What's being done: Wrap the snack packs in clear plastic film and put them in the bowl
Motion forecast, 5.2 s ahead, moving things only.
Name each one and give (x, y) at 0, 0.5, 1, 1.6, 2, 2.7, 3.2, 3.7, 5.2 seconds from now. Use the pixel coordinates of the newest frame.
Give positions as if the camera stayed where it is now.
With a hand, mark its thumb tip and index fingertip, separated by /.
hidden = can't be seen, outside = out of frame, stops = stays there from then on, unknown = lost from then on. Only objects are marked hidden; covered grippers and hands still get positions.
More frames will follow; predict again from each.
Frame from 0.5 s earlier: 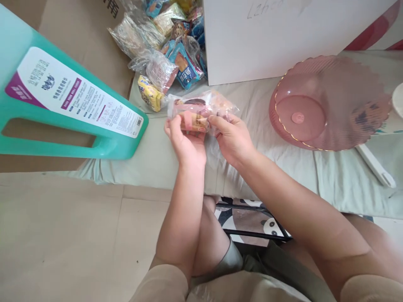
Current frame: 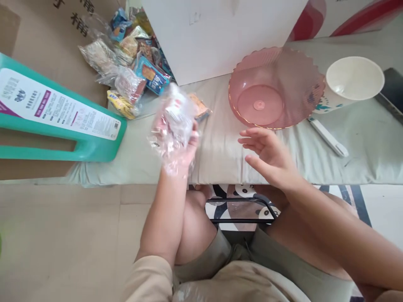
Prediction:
clear plastic film: (173, 130) (304, 157) (290, 153) (265, 155) (267, 157) (266, 156) (255, 143) (261, 142) (264, 139)
pair of red-white and pink snack packs: (176, 120) (313, 154) (292, 147) (261, 146) (264, 149) (264, 149) (253, 143) (260, 143) (264, 138)
right hand: (241, 156)/(243, 133) (309, 164)/(304, 144) (286, 145)/(279, 130) (258, 147)/(264, 124) (290, 126)/(291, 118) (302, 146)/(296, 131) (261, 160)/(258, 162) (263, 147)/(273, 145) (270, 150)/(274, 149)

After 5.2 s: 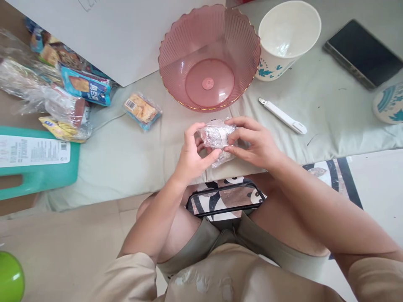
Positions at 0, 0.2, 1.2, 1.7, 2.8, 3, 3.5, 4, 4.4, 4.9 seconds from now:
clear plastic film: (216, 138) (214, 137) (221, 134) (212, 131) (191, 123) (162, 124) (203, 142) (213, 151) (223, 136) (219, 139)
pair of red-white and pink snack packs: (215, 137) (213, 136) (219, 136) (211, 133) (191, 123) (162, 125) (201, 142) (213, 152) (224, 136) (224, 136)
white utility knife: (283, 117) (283, 117) (283, 117) hidden (218, 160) (215, 166) (265, 124) (283, 118) stops
left hand: (220, 153)/(205, 126) (215, 152)/(218, 140) (223, 152)/(222, 137) (215, 150)/(213, 136) (195, 144)/(178, 128) (165, 148)/(148, 130) (212, 154)/(184, 136) (199, 141)/(190, 148) (178, 142)/(175, 136) (191, 142)/(191, 142)
right hand: (223, 150)/(229, 147) (222, 150)/(228, 148) (272, 120)/(274, 110) unknown

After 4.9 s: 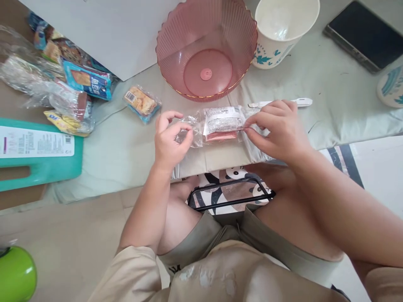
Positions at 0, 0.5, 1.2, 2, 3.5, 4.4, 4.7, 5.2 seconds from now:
clear plastic film: (217, 128) (223, 142) (210, 144) (203, 144) (225, 151) (221, 154) (216, 158) (222, 144)
pair of red-white and pink snack packs: (222, 124) (222, 126) (215, 131) (218, 126) (310, 61) (205, 64) stops
left hand: (189, 132)/(189, 132) (197, 160)/(197, 160) (182, 104)/(185, 119) (164, 104)/(166, 116) (174, 110)/(173, 121) (169, 112)/(170, 126) (157, 108)/(164, 120) (158, 116)/(155, 108)
right hand: (246, 128)/(242, 122) (246, 146)/(253, 153) (217, 143)/(208, 117) (229, 125)/(222, 116) (283, 72)/(262, 70) (281, 86)/(263, 87) (230, 145)/(230, 128) (256, 108)/(256, 110)

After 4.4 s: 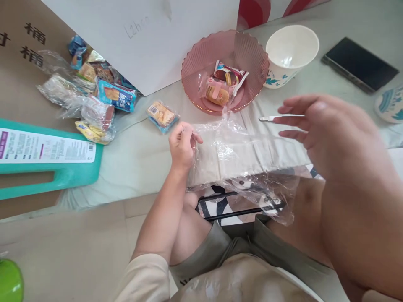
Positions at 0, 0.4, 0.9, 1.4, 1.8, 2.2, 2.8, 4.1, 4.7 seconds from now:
clear plastic film: (239, 161) (234, 165) (240, 152) (234, 141) (231, 138) (229, 148) (230, 145) (231, 144) (231, 126)
left hand: (194, 124)/(192, 136) (184, 120)/(187, 130) (186, 127)/(179, 120) (193, 128)/(185, 127) (187, 127)/(177, 133) (182, 125)/(185, 138) (189, 142)/(187, 126) (183, 121)/(201, 124) (232, 140)/(224, 139)
right hand: (299, 105)/(281, 105) (246, 153)/(246, 138) (270, 121)/(270, 123) (265, 130)/(270, 128) (274, 117)/(279, 113) unknown

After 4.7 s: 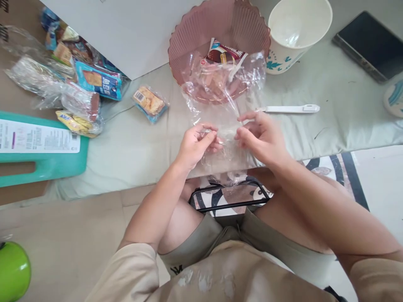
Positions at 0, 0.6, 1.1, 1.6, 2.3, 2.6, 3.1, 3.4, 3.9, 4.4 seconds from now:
clear plastic film: (224, 117) (232, 147) (219, 144) (222, 132) (224, 134) (224, 136) (239, 125) (241, 132) (232, 134) (243, 125)
left hand: (224, 133)/(216, 132) (207, 134)/(206, 139) (206, 137)/(195, 129) (212, 138)/(209, 126) (200, 135)/(198, 136) (197, 138)/(202, 141) (203, 131)/(199, 125) (236, 130)/(235, 113) (224, 117)/(236, 125) (245, 138)/(230, 122)
right hand: (235, 132)/(236, 128) (237, 132)/(243, 137) (242, 125)/(246, 101) (235, 127)/(242, 118) (251, 124)/(251, 121) (248, 126)/(245, 112) (244, 130)/(252, 131) (244, 140)/(243, 142) (245, 125)/(251, 116) (247, 118)/(255, 120)

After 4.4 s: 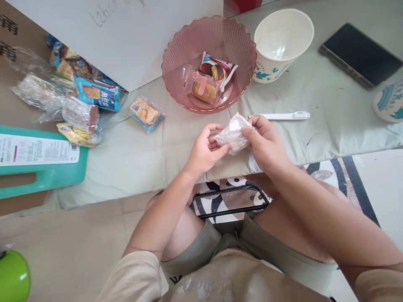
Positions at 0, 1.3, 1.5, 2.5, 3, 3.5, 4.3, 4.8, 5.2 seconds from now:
clear plastic film: (234, 134) (231, 131) (228, 127) (274, 43) (286, 48) hidden hidden hidden hidden
left hand: (236, 147)/(223, 131) (231, 141)/(215, 116) (229, 141)/(211, 118) (273, 26)/(290, 17) (263, 51)/(272, 56) unknown
right hand: (237, 128)/(246, 129) (234, 125)/(238, 129) (230, 133)/(236, 125) (333, 77)/(325, 84) (322, 81)/(317, 89) (319, 80)/(316, 89) (208, 274)/(210, 268) (222, 279)/(218, 273) (223, 281)/(221, 272)

